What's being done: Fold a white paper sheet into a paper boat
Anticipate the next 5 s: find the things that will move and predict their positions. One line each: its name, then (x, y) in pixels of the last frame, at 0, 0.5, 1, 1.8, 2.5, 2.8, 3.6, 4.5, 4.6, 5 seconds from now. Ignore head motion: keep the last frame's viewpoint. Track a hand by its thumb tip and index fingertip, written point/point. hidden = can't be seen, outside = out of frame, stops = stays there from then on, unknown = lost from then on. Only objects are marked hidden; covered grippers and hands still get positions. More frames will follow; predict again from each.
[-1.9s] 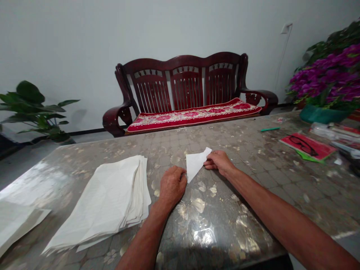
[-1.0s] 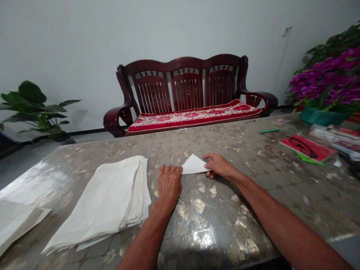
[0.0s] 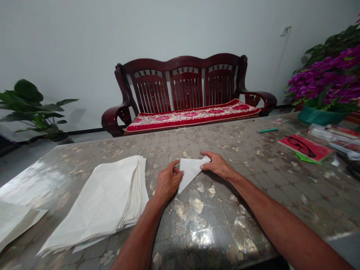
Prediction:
folded white paper: (190, 170) (190, 179) (189, 188) (187, 192) (196, 194) (197, 195) (193, 203) stops
left hand: (181, 172)/(179, 162) (185, 173)/(185, 165) (188, 171)/(186, 166) (187, 174)/(188, 169) (189, 176)/(189, 173) (189, 173)/(189, 174) (193, 179)/(194, 178) (194, 179)/(193, 178) (193, 179)/(192, 179) (192, 179)/(191, 181)
right hand: (202, 168)/(199, 155) (199, 171)/(195, 157) (196, 171)/(195, 158) (195, 170)/(194, 166) (195, 170)/(192, 164) (195, 170)/(192, 164) (198, 177)/(198, 176) (198, 175)/(197, 176) (198, 177)/(196, 177) (198, 175)/(195, 172)

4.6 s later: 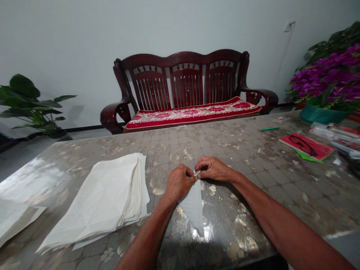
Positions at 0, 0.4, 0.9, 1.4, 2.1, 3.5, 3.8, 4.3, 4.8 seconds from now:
folded white paper: (193, 202) (192, 203) (192, 202) (193, 203) (194, 208) (197, 193) (197, 191) (197, 190) (201, 188)
left hand: (194, 177)/(193, 177) (193, 177)/(192, 179) (192, 175)/(191, 180) (190, 179)/(191, 179) (190, 183)/(191, 185) (188, 176)/(189, 177) (187, 175)/(187, 176) (186, 174)/(187, 175) (188, 175)/(189, 174)
right hand: (198, 175)/(197, 175) (199, 173)/(196, 170) (197, 176)/(193, 174) (198, 177)/(194, 177) (198, 183)/(195, 176) (198, 166)/(197, 162) (198, 166)/(199, 167) stops

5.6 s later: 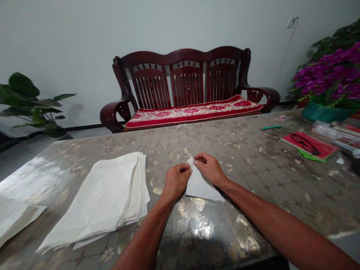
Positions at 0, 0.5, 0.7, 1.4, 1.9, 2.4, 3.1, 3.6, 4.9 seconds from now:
folded white paper: (199, 185) (196, 194) (195, 196) (196, 199) (196, 200) (193, 202) (192, 205) (185, 204) (184, 193)
left hand: (190, 170)/(191, 170) (190, 171)/(192, 174) (190, 173)/(192, 175) (193, 175)/(194, 175) (192, 175)/(196, 175) (195, 177)/(198, 177) (195, 174)/(195, 178) (195, 174)/(195, 177) (188, 167)/(189, 169)
right hand: (195, 162)/(194, 159) (196, 169)/(192, 167) (197, 173)/(193, 169) (197, 173)/(197, 173) (198, 175)/(197, 175) (200, 177)/(200, 177) (201, 176)/(202, 177) (200, 177)/(204, 178) (195, 165)/(194, 166)

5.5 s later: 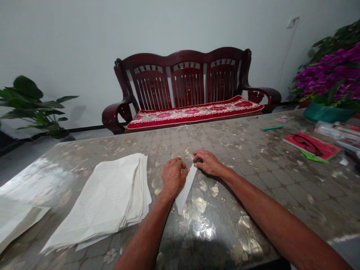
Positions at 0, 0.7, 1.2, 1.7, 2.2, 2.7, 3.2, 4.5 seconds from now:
folded white paper: (186, 191) (186, 190) (187, 191) (187, 191) (186, 191) (185, 191) (186, 191) (195, 171)
left hand: (187, 170)/(185, 168) (189, 173)/(185, 169) (189, 170)/(189, 167) (188, 170)/(189, 165) (189, 170)/(191, 166) (189, 170)/(191, 166) (193, 171)/(195, 169) (193, 178)/(199, 172)

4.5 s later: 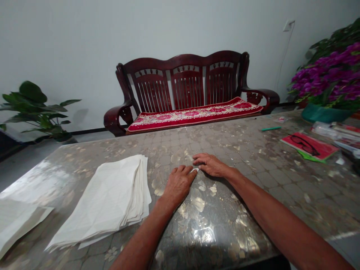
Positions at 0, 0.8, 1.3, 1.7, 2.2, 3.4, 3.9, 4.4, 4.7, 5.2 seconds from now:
folded white paper: (194, 172) (174, 175) (185, 165) (187, 166) (188, 169) (193, 172) stops
left hand: (192, 178)/(197, 172) (192, 180)/(192, 182) (185, 181)/(191, 183) (182, 176)/(190, 175) (180, 166)/(179, 162) (188, 163)/(183, 158) (190, 162)/(186, 160) (190, 163)/(186, 161) (190, 162)/(188, 161) (191, 161)/(191, 161)
right hand: (199, 168)/(192, 165) (201, 173)/(200, 174) (196, 163)/(194, 164) (193, 165)/(194, 160) (194, 165)/(195, 161) (191, 162)/(194, 162) (188, 168)/(192, 163) (191, 168)/(192, 167) stops

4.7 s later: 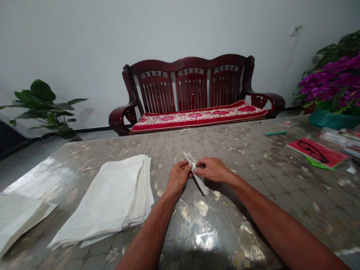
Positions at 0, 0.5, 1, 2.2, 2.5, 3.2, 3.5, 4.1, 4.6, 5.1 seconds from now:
folded white paper: (197, 175) (196, 173) (193, 160) (193, 166) (196, 167) (195, 167) (196, 169) stops
left hand: (194, 164)/(191, 163) (194, 164)/(194, 163) (194, 167)/(193, 161) (187, 166)/(187, 158) (190, 167)/(189, 158) (185, 167)/(187, 159) (185, 167)/(188, 160) (184, 168)/(188, 162) (188, 168)/(189, 161) (188, 169)/(191, 162)
right hand: (195, 170)/(196, 169) (197, 171)/(197, 170) (200, 165)/(196, 161) (196, 162)/(196, 162) (196, 165)/(196, 167) (202, 163)/(199, 165) (202, 164)/(199, 165) stops

